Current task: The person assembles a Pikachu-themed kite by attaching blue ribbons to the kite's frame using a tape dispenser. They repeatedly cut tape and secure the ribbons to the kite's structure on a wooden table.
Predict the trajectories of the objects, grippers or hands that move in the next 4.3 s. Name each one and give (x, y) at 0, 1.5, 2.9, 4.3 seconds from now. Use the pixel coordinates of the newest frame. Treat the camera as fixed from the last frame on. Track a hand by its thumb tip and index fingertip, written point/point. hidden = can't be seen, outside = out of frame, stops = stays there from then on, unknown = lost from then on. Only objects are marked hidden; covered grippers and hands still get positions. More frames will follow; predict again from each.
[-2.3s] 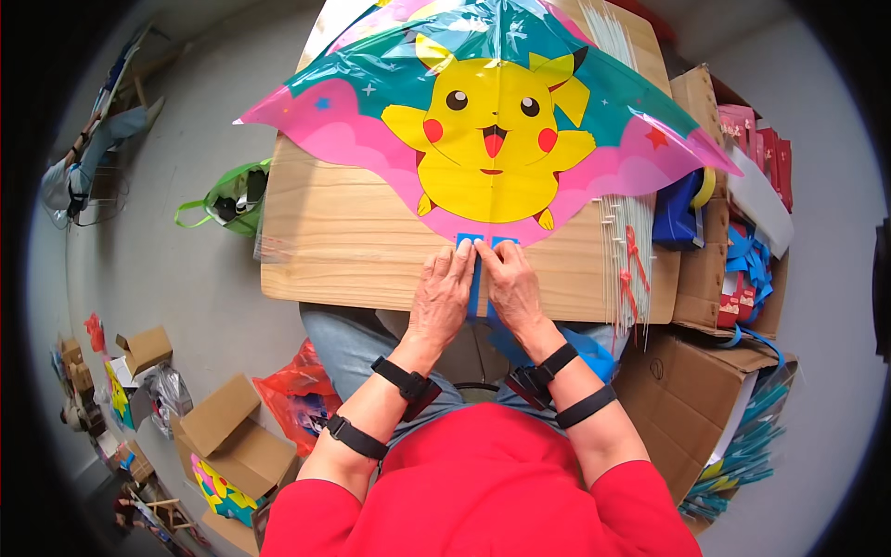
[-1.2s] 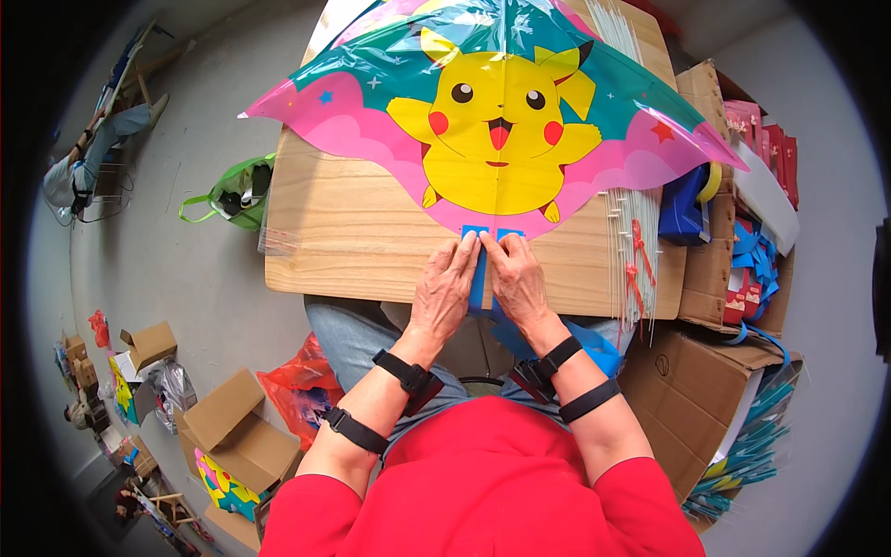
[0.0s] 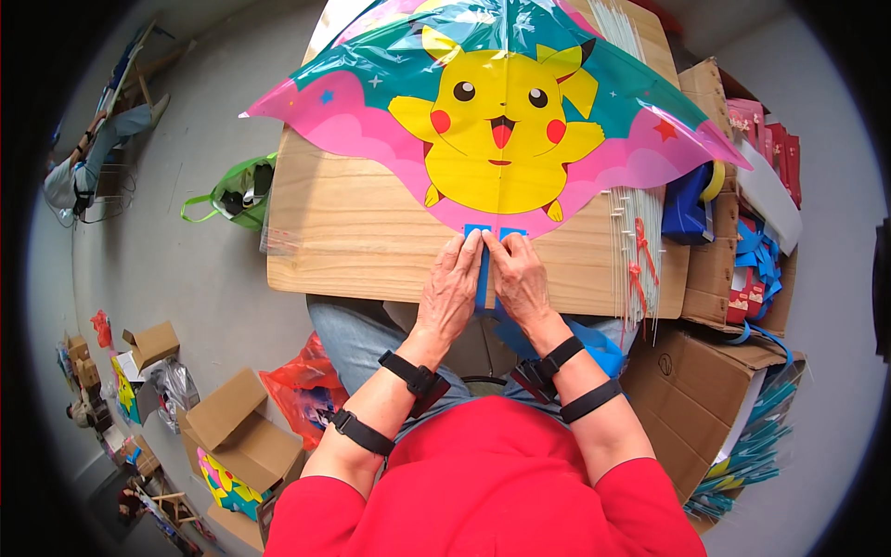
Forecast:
long blue ribbon: (482, 280) (481, 282) (467, 278) (464, 275)
piece of clear tape: hidden hidden (692, 215) (684, 276)
left hand: (466, 278)/(478, 237) (465, 279)/(479, 239) (449, 278)/(467, 240) (445, 282)/(464, 237)
right hand: (497, 260)/(488, 234) (484, 257)/(485, 233) (694, 212)/(691, 219) (689, 272)/(685, 270)

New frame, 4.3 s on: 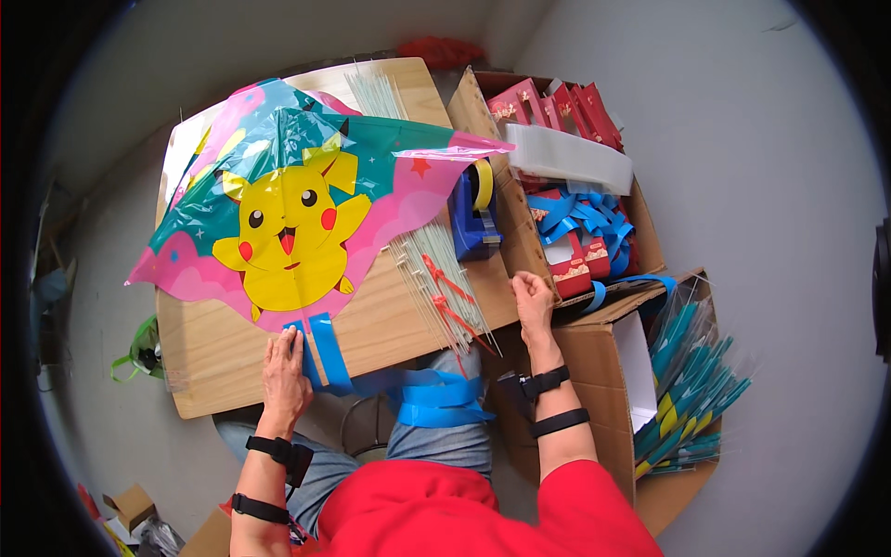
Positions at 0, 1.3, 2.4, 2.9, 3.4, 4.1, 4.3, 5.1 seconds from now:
piece of clear tape: (512, 278) (344, 289) (303, 303) (292, 307) (289, 319) (294, 319) stops
left hand: (297, 376)/(297, 334) (310, 367)/(306, 331) (312, 369)/(307, 330) (316, 373)/(313, 331) (317, 375)/(319, 334) stops
right hand: (513, 272)/(513, 272) (364, 293)/(362, 285) (326, 300)/(325, 295) (312, 308)/(313, 305) (304, 314)/(305, 315) stops

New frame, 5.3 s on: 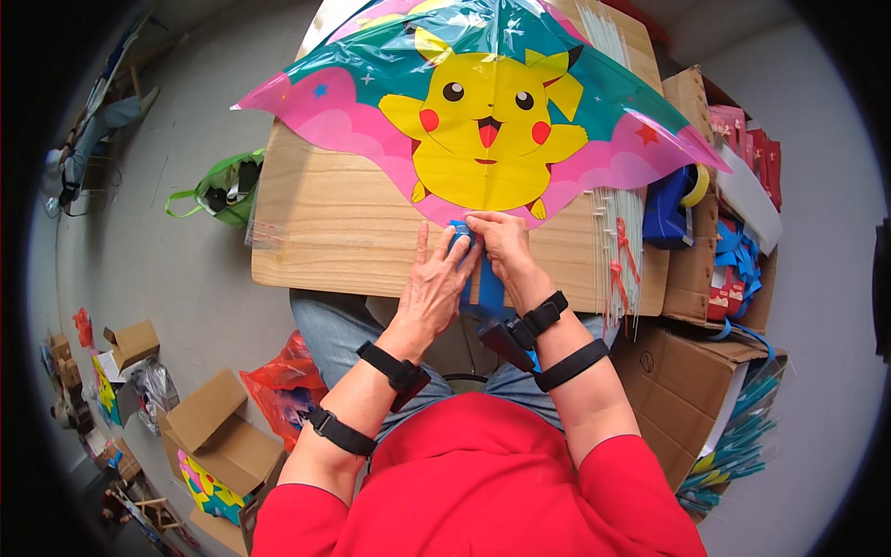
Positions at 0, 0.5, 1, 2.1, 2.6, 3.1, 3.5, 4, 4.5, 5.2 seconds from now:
long blue ribbon: (466, 284) (467, 285) (468, 285) (469, 278) (462, 277) (454, 271) (451, 267) (457, 264) (459, 264) (463, 256)
left hand: (448, 290)/(479, 243) (451, 281)/(478, 246) (450, 284)/(481, 250) (451, 282)/(481, 249) (450, 278)/(477, 262) (435, 241)/(457, 214) (428, 219)/(461, 179) (427, 219)/(455, 173) (425, 209)/(449, 169) (445, 226)/(458, 178)
right hand: (466, 218)/(465, 216) (467, 219)/(467, 218) (467, 218)/(466, 216) (503, 186)/(506, 185) (482, 265)/(481, 258) (461, 282)/(465, 257) (447, 295)/(457, 267) (453, 290)/(463, 264) (474, 279)/(481, 266) (475, 242)/(480, 264)

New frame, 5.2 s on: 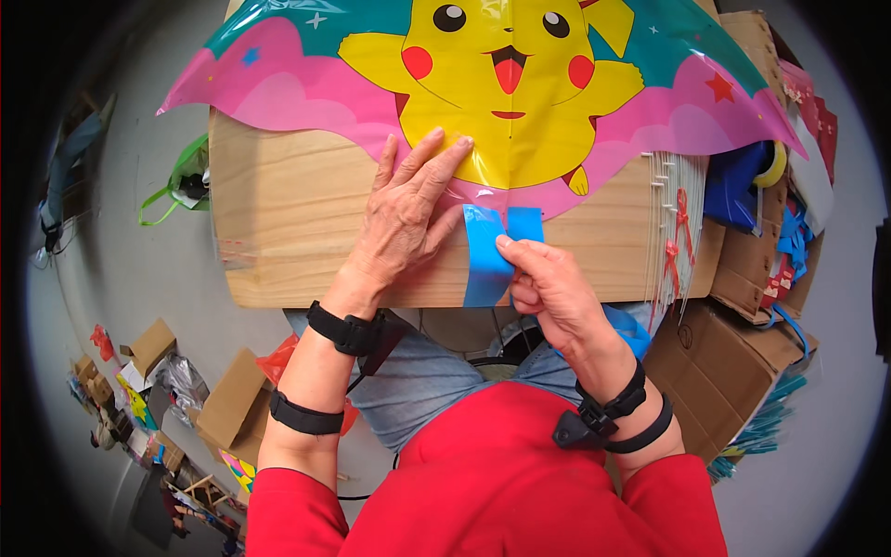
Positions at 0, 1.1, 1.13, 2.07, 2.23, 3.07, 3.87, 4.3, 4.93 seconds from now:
long blue ribbon: (486, 259) (523, 251) (522, 246) (485, 281) (486, 270) (478, 266) stops
piece of clear tape: (483, 203) (504, 190) (506, 184) hidden hidden hidden hidden hidden hidden
left hand: (457, 205)/(469, 141) (481, 239)/(479, 160) (480, 238)/(478, 160) (482, 258)/(434, 198) (477, 249)/(429, 192) (464, 232)/(419, 175) (459, 227)/(425, 191) stops
right hand: (502, 237)/(510, 265) (545, 225)/(548, 258) (542, 233)/(543, 264) (503, 265)/(507, 265) (508, 243)/(509, 245) (493, 231)/(501, 237) stops

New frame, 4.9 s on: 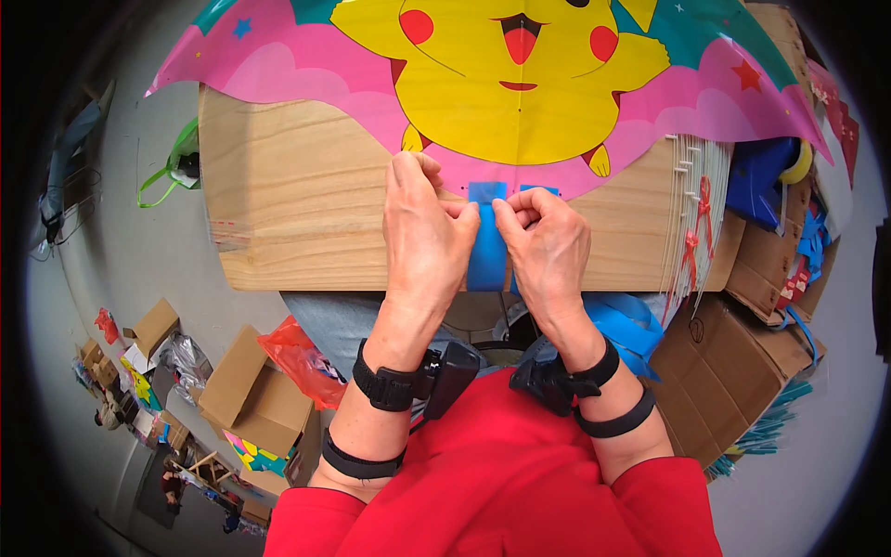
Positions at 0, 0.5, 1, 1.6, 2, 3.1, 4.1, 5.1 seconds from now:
left hand: (464, 200)/(429, 168) (465, 201)/(431, 171) (463, 204)/(433, 173) (462, 206)/(432, 174) (463, 202)/(431, 171) (475, 199)/(434, 174) (474, 199)/(435, 175) (455, 252)/(477, 212)
right hand: (499, 205)/(512, 218) (499, 206)/(513, 219) (498, 207)/(513, 219) (498, 206)/(514, 218) (497, 207)/(513, 218) (498, 207)/(514, 219) (500, 202)/(513, 221) (510, 214)/(490, 178)

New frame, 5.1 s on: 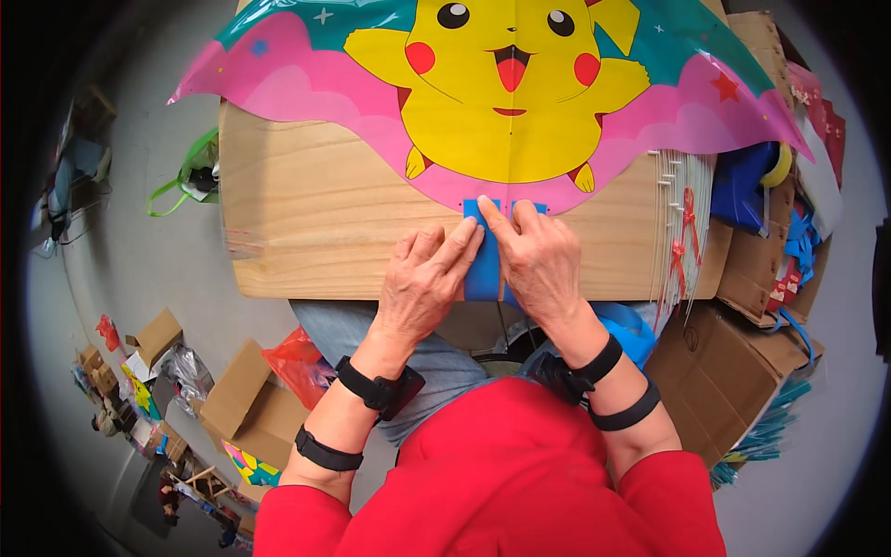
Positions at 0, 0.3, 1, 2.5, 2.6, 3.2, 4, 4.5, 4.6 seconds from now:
Pikachu kite: (511, 43) (511, 43) (508, 35) (423, 27) (405, 27) (395, 20) stops
long blue ribbon: (484, 259) (482, 261) (509, 274) (329, 246) stops
crumpled blue ribbon: hidden hidden hidden (809, 250) (809, 250) (802, 243) (785, 217) (802, 242) (814, 255)
left hand: (456, 265)/(476, 227) (454, 260)/(478, 211) (495, 261)/(505, 209) (484, 218)/(515, 171) (494, 223)/(528, 177) (516, 229)/(530, 187) (523, 236)/(536, 196) stops
right hand: (506, 229)/(487, 196) (518, 227)/(503, 185) (720, 178)/(749, 154) (644, 267)/(650, 256) (679, 281)/(686, 273) (794, 252)/(792, 247) (778, 229)/(778, 231) (791, 239)/(800, 247) (813, 238)/(817, 249)

